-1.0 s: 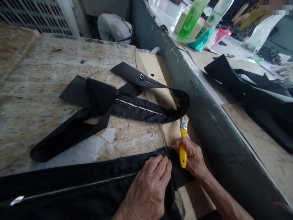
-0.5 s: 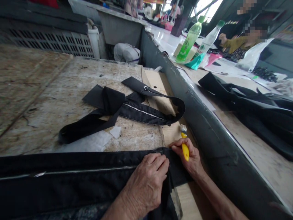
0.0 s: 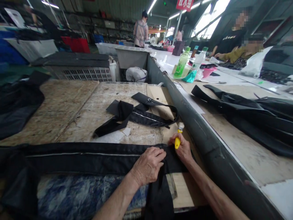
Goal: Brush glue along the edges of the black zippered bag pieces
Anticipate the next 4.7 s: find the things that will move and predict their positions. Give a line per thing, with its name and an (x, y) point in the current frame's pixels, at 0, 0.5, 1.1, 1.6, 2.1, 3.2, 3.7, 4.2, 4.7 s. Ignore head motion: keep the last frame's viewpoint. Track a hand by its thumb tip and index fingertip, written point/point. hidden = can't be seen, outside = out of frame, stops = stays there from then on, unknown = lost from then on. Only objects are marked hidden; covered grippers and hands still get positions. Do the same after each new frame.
yellow-handled glue brush: (179, 136) (205, 148) (196, 151) (193, 148) (187, 152) (177, 143) (182, 144) (169, 150) (184, 144)
left hand: (161, 164)/(167, 155) (160, 163)/(166, 155) (158, 162)/(161, 148) (158, 158)/(158, 151) (158, 164)/(159, 152) (158, 163)/(159, 153) stops
right hand: (170, 139)/(171, 142) (205, 146)/(191, 141) (186, 150)/(184, 147) (191, 149)/(184, 144) (181, 152)/(178, 153) (167, 144)/(169, 149) (172, 146)/(172, 150) (158, 151)/(162, 156) (170, 145)/(172, 150)

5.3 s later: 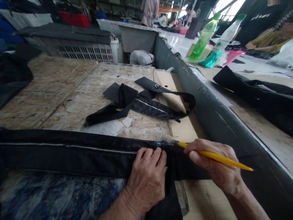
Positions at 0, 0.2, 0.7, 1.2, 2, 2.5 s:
yellow-handled glue brush: (208, 155) (210, 155) (229, 157) (203, 172) (217, 182) (202, 183)
right hand: (189, 151)/(188, 157) (192, 152)/(192, 158) (204, 152)/(201, 156) (190, 166)/(194, 173) (200, 174)/(198, 176) (190, 172)/(191, 178)

